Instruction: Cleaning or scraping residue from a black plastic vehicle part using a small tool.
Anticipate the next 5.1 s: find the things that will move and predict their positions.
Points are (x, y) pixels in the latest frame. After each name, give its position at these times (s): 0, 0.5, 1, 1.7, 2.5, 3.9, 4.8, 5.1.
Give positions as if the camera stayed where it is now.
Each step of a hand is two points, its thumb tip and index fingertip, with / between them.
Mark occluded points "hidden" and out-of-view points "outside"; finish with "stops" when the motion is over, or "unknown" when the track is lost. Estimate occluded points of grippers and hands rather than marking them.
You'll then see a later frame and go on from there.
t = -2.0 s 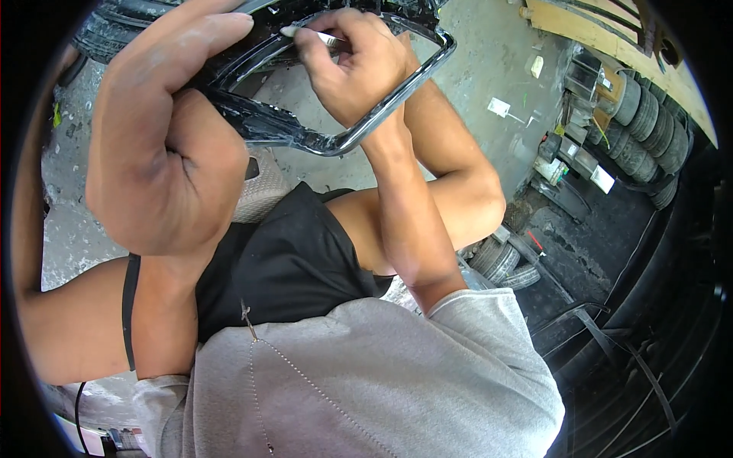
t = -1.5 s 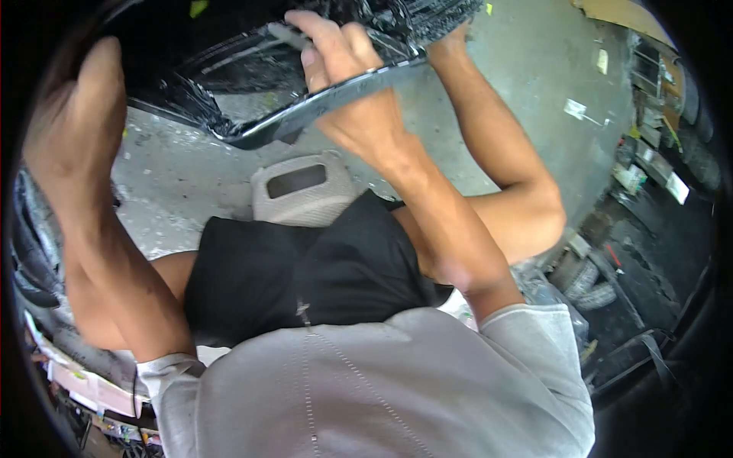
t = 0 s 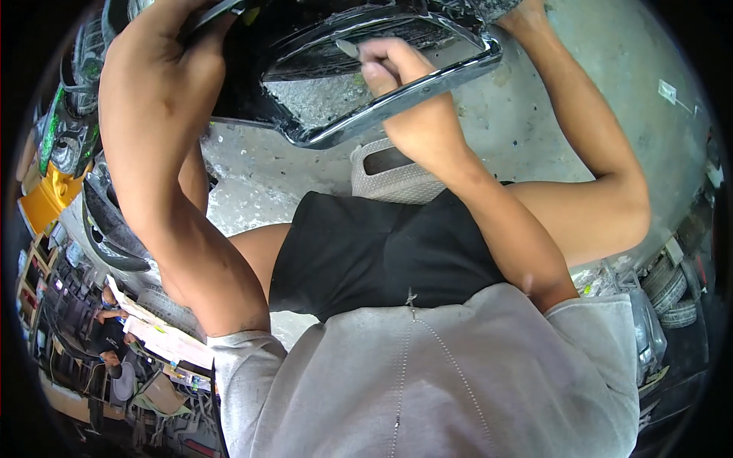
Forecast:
black plastic slotted vehicle part: (321, 40) (374, 19) (377, 22) (356, 26) (352, 25) (359, 29) (332, 21) (345, 12)
small metal scraper with yellow-green end: (355, 52) (326, 43) (328, 37) (354, 28) (330, 35) (371, 12) (319, 59) (322, 42)
left hand: (234, 0)/outside (240, 25)/outside (252, 19)/outside (262, 24)/outside (264, 23)/outside (255, 8)/outside (247, 7)/outside (254, 1)/outside
right hand: (364, 62)/(361, 51) (326, 48)/(319, 52) (333, 44)/(311, 50) (356, 32)/(355, 27) (341, 41)/(337, 34) (369, 23)/(366, 28) (329, 38)/(319, 37) (328, 30)/(318, 35)

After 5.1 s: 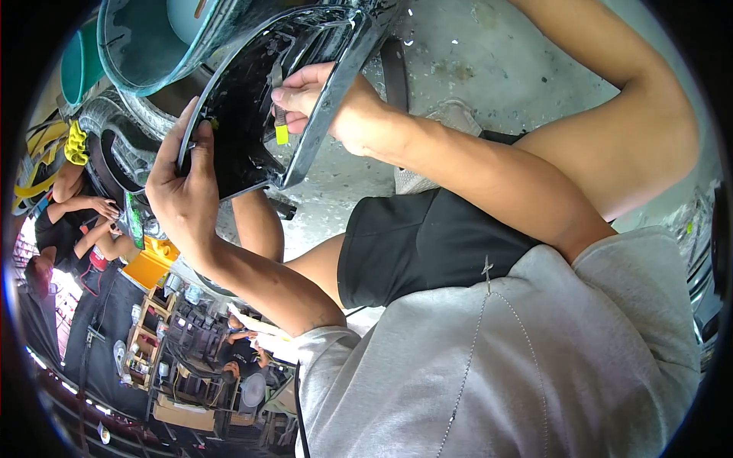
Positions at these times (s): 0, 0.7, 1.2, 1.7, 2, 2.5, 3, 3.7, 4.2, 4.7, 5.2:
small metal scraper with yellow-green end: (278, 103) (271, 97) (277, 98) (280, 104) (278, 90) (276, 133) (276, 112) (276, 110) (275, 116) (277, 107) (278, 87)
right hand: (272, 97)/(276, 97) (270, 85)/(271, 89) (274, 89)/(278, 90) (274, 93)/(280, 91) (275, 79)/(279, 80) (265, 115)/(270, 115) (269, 104)/(272, 106) (267, 103)/(271, 101) (269, 102)/(272, 102) (273, 97)/(275, 96) (273, 77)/(274, 78)

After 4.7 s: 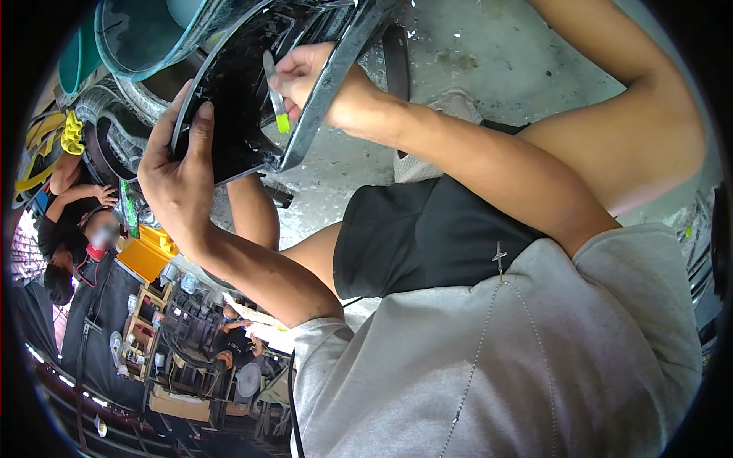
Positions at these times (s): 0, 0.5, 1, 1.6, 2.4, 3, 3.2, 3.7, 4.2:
black plastic slotted vehicle part: (261, 69) (260, 69) (258, 66) (259, 68) (258, 60) (249, 59) (249, 58) (257, 60) (262, 68)
small metal scraper with yellow-green end: (275, 92) (277, 71) (287, 65) (296, 51) (260, 34) (249, 39) (250, 40) (257, 37) (302, 41)
left hand: (207, 106)/(190, 89) (204, 99)/(192, 88) (202, 92)/(192, 84) (202, 94)/(192, 77) (188, 86)/(188, 65) (198, 64)/(187, 75) (204, 64)/(180, 77) (210, 51)/(176, 73) (201, 99)/(189, 84)
right hand: (271, 81)/(273, 80) (272, 60)/(273, 62) (283, 56)/(289, 54) (296, 49)/(303, 48) (287, 31)/(283, 28) (281, 39)/(288, 38) (279, 36)/(289, 37) (282, 39)/(301, 46) (283, 55)/(293, 70)

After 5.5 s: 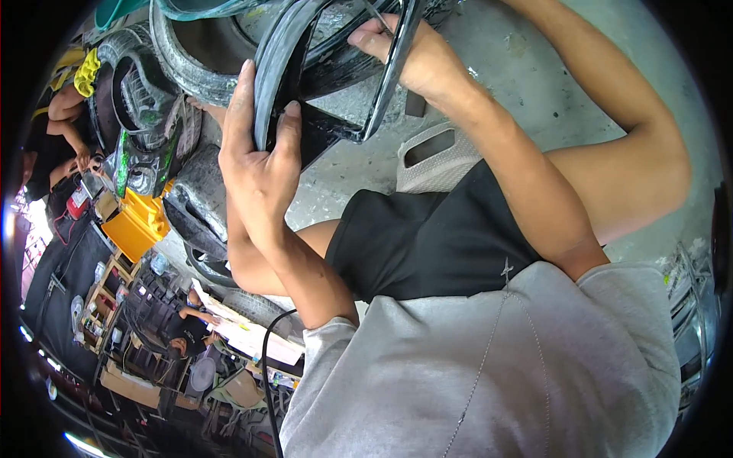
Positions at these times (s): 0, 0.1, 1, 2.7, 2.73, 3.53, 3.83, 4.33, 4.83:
black plastic slotted vehicle part: (312, 52) (304, 55) (221, 131) (263, 118) (265, 117) (272, 101) (278, 92) (280, 77) (291, 58)
small metal scraper with yellow-green end: (380, 21) (383, 20) hidden (437, 65) (442, 63) (432, 27) (428, 24) (462, 29) (469, 19)
left hand: (291, 107)/(250, 69) (294, 106)/(251, 70) (252, 177)/(206, 150) (333, 120)/(278, 96) (329, 123)/(280, 97) (333, 117)/(318, 118) (329, 120)/(325, 120) (337, 125)/(346, 124) (339, 158)/(336, 160)
right hand: (352, 40)/(355, 40) (355, 36)/(360, 40) (295, 66)/(305, 86) (361, 84)/(375, 52) (365, 79)/(380, 50) (355, 70)/(362, 43) (353, 54)/(357, 30) (376, 49)/(394, 44) (405, 17)/(418, 24)

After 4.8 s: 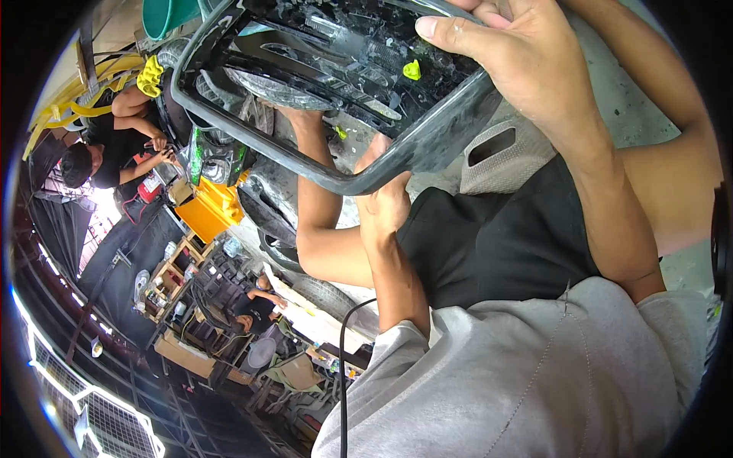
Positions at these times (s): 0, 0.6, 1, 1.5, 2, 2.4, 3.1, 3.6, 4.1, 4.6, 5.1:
black plastic slotted vehicle part: (338, 66) (344, 67) (335, 129) (342, 141) (335, 152) (338, 161) (350, 161) (331, 166) (333, 180) (329, 163) (325, 155)
small metal scraper with yellow-green end: (488, 14) (495, 2) (472, 10) (469, 20) (467, 28) (469, 32) (489, 37) (491, 18) (514, 28) (525, 31) (505, 25)
left hand: (398, 157)/(396, 158) (402, 175)/(399, 159) (209, 191)/(229, 128) (200, 182)/(225, 138) (209, 177)/(227, 133) (258, 140)/(232, 132) (268, 147)/(236, 145) (301, 143)/(226, 135) (322, 169)/(268, 133) (306, 156)/(271, 146) (289, 146)/(284, 143)
right hand: (425, 22)/(439, 27) (427, 28)/(442, 30) (420, 65)/(429, 65) (420, 76)/(432, 72) (416, 78)/(426, 78) (422, 79)/(439, 78) (416, 94)/(421, 82) (407, 61)/(428, 52) (436, 78)/(459, 61) (419, 59)/(422, 21) (391, 47)/(415, 34)

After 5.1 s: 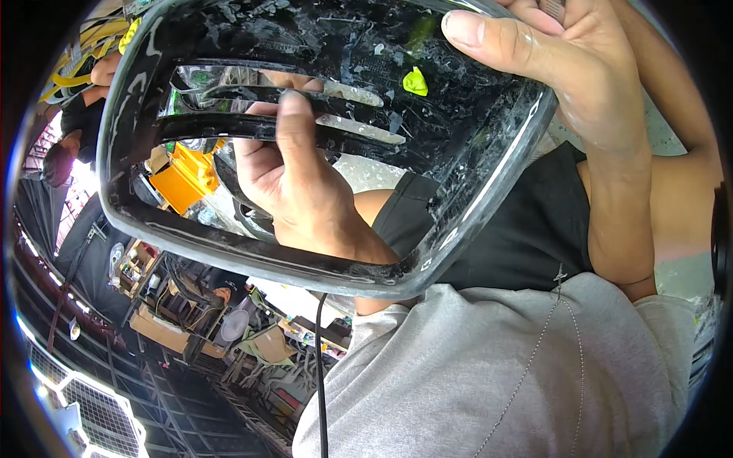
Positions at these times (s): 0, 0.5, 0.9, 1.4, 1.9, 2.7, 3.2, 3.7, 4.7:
black plastic slotted vehicle part: (326, 112) (384, 105) (408, 34) (420, 24) (443, 23) stops
small metal scraper with yellow-green end: (552, 9) (496, 43) (472, 60) (454, 73) (446, 65) (436, 58) (450, 68) (432, 56) (434, 47)
left hand: (282, 103)/(277, 100) (308, 91)/(365, 85) (364, 54)/(409, 30) (375, 48)/(431, 35) (408, 46)/(460, 36) (400, 45)/(442, 27) (396, 46)/(450, 31) (409, 43)/(445, 39) (410, 42)/(450, 39)
right hand: (428, 2)/outside (450, 11)/(455, 6) outside/(532, 4) (453, 66)/(443, 79) (447, 64)/(448, 85) (441, 63)/(439, 78) (454, 71)/(447, 86) (433, 59)/(431, 69) (442, 47)/(437, 67)

